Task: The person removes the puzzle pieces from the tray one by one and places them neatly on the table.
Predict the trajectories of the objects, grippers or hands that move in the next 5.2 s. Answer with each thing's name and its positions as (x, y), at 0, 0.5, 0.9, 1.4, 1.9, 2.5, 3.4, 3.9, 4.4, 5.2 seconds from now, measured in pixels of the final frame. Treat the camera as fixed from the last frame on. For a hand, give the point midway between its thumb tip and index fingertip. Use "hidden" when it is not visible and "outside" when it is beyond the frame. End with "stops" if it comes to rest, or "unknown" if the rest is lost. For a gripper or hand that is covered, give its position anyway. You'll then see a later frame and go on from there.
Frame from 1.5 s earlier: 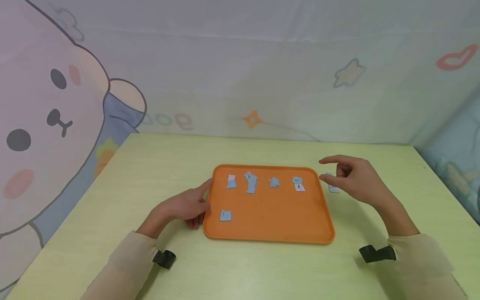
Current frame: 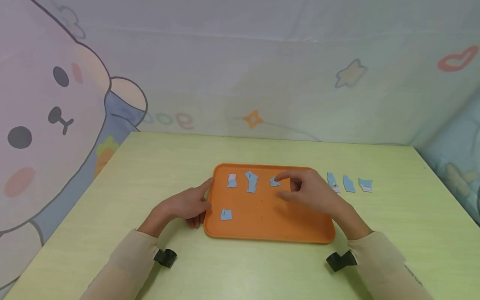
small square light-blue puzzle piece: (227, 215) (227, 215) (227, 215) (227, 215) (227, 215) (227, 215) (225, 215) (227, 215) (231, 212) (244, 210)
right hand: (272, 187) (262, 194) (252, 201) (242, 209) (234, 215) (230, 214) (230, 212) (231, 211) (234, 208) (247, 207)

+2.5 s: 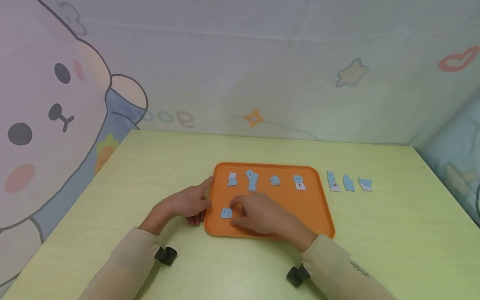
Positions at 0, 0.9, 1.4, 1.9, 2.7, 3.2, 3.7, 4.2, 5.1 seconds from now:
small square light-blue puzzle piece: (227, 213) (226, 213) (227, 213) (231, 211) (245, 208) (251, 207) (255, 205) (261, 203) (275, 199)
right hand: (231, 212) (231, 210) (231, 209) (235, 207) (248, 205) (254, 204) (258, 202) (263, 200) (276, 197)

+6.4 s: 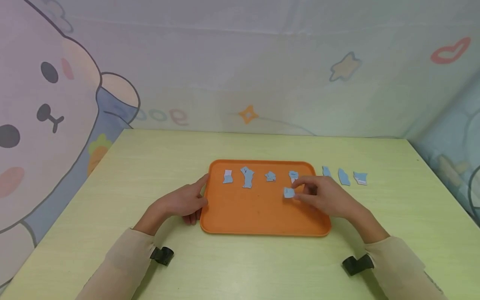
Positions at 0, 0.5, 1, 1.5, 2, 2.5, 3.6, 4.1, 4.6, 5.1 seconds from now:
small square light-blue puzzle piece: (289, 193) (293, 192) (297, 191) (304, 188) (311, 187) (317, 186) (343, 180) (352, 177) (360, 178) (368, 178)
right hand: (289, 192) (293, 191) (296, 190) (302, 188) (309, 187) (315, 185) (338, 180) (348, 178) (354, 178) (362, 178)

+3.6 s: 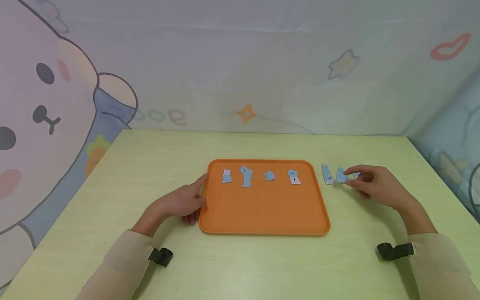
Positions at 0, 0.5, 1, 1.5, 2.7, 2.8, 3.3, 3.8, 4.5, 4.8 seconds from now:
small square light-blue puzzle piece: (342, 178) (352, 176) (360, 177) (367, 176) (377, 176) stops
right hand: (338, 178) (347, 176) (354, 176) (361, 176) (372, 174) (372, 174) (372, 172) (367, 165) (352, 163) (344, 164)

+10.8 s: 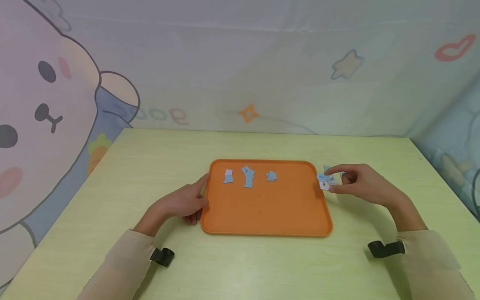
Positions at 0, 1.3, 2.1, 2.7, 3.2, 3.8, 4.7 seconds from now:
blue and white puzzle piece with a dark mark: (323, 182) (339, 196) (337, 202) stops
right hand: (320, 181) (335, 194) (334, 199) (334, 196) (327, 187) (322, 184) (303, 178)

